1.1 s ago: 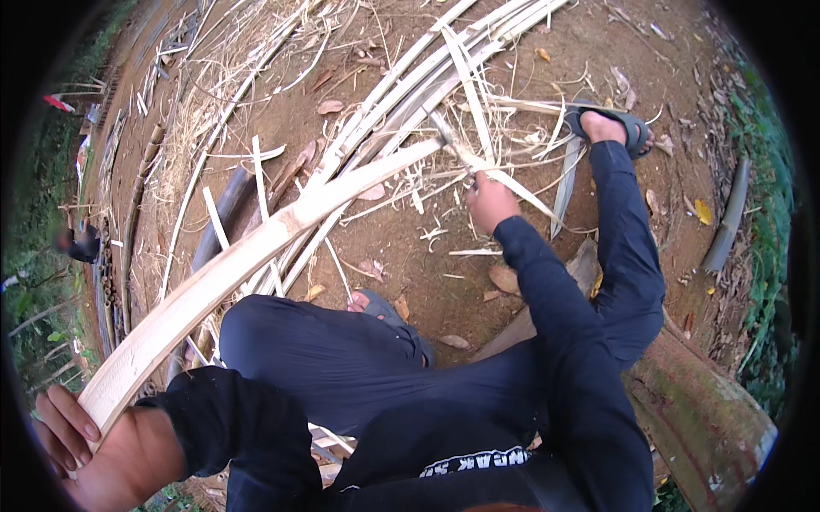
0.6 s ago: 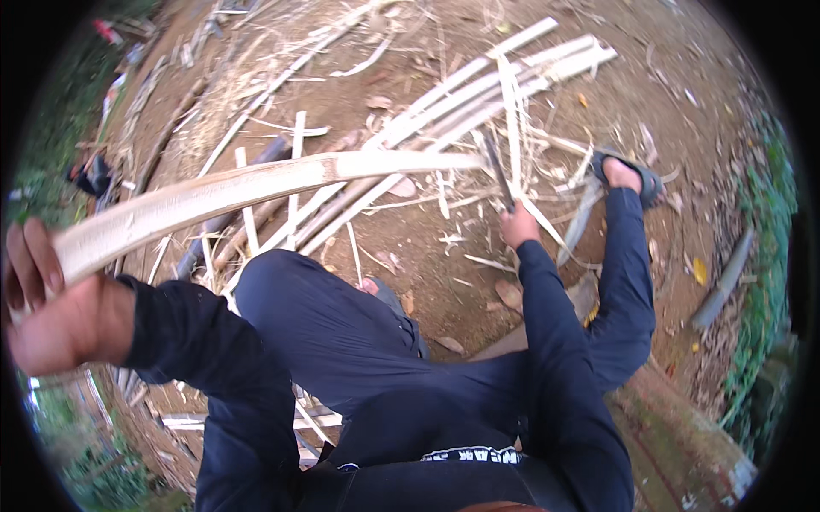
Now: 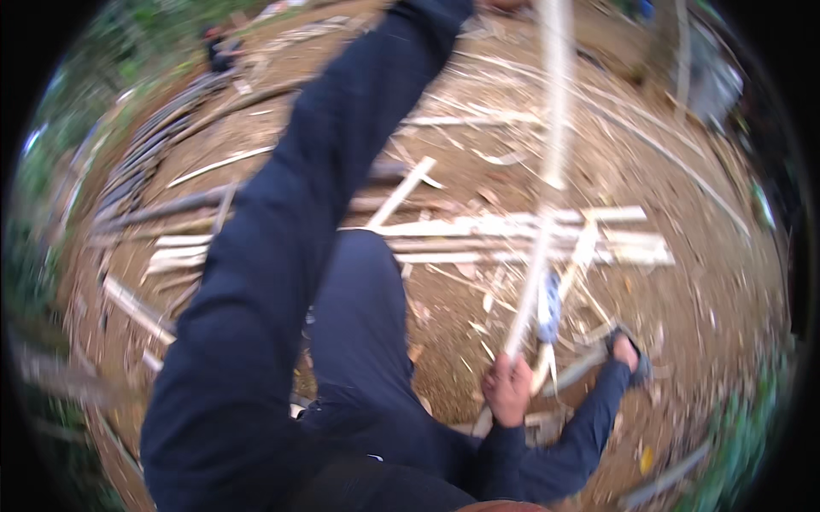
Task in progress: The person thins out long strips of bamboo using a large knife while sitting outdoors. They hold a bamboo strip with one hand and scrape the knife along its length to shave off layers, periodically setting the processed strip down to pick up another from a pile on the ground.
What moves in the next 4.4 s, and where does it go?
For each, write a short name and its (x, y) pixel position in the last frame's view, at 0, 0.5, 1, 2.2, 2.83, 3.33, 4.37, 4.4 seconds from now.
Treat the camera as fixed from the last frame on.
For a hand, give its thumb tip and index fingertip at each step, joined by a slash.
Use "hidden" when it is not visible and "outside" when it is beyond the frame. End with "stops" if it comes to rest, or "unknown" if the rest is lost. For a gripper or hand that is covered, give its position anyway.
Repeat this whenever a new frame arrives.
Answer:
large knife with perforated blade and wooden handle: (548, 323) (548, 323) (548, 323) (579, 352) (563, 273) (551, 282) (567, 290) (567, 286)
long flat bamboo strip: (528, 294) (595, 295) (500, 259) (502, 227) (518, 238) (473, 235) (493, 237) (493, 235)
left hand: outside (484, 325)/(484, 346) (323, 225)/(416, 212) (281, 47)/(271, 119) (312, 45)/(303, 137) (187, 66)/(173, 147) (335, 59)/(314, 134) (331, 55)/(311, 128)
right hand: (502, 354)/(494, 364) (604, 289)/(585, 296) (555, 270)/(538, 259) (527, 392)/(533, 399) (505, 356)/(536, 326) (491, 364)/(526, 332) (521, 337)/(544, 316) (524, 336)/(548, 317)

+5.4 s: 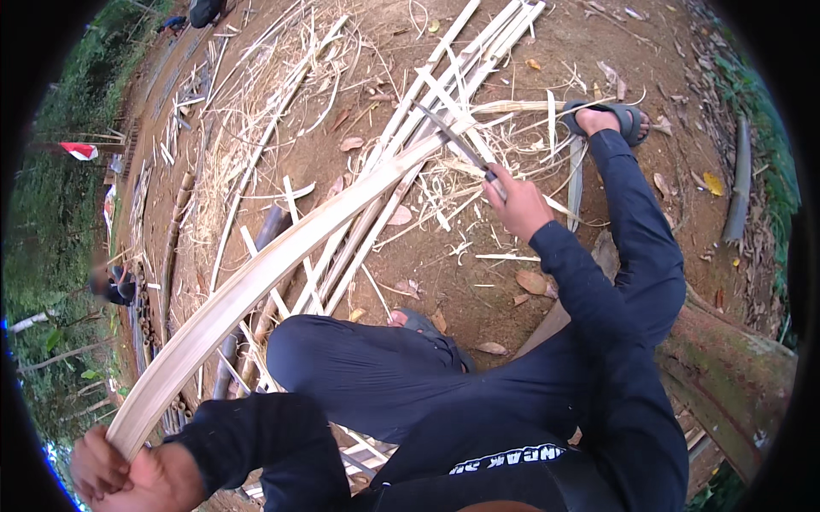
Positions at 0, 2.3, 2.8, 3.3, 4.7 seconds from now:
large knife with perforated blade and wooden handle: (465, 148) (411, 217) (429, 210) (436, 226) (409, 202)
long flat bamboo strip: (279, 259) hidden hidden (235, 326) (241, 279)
right hand: (488, 188)/(492, 170) (454, 283)/(452, 246) (467, 273)/(471, 242) (462, 293)/(469, 261) (457, 267)/(450, 236)

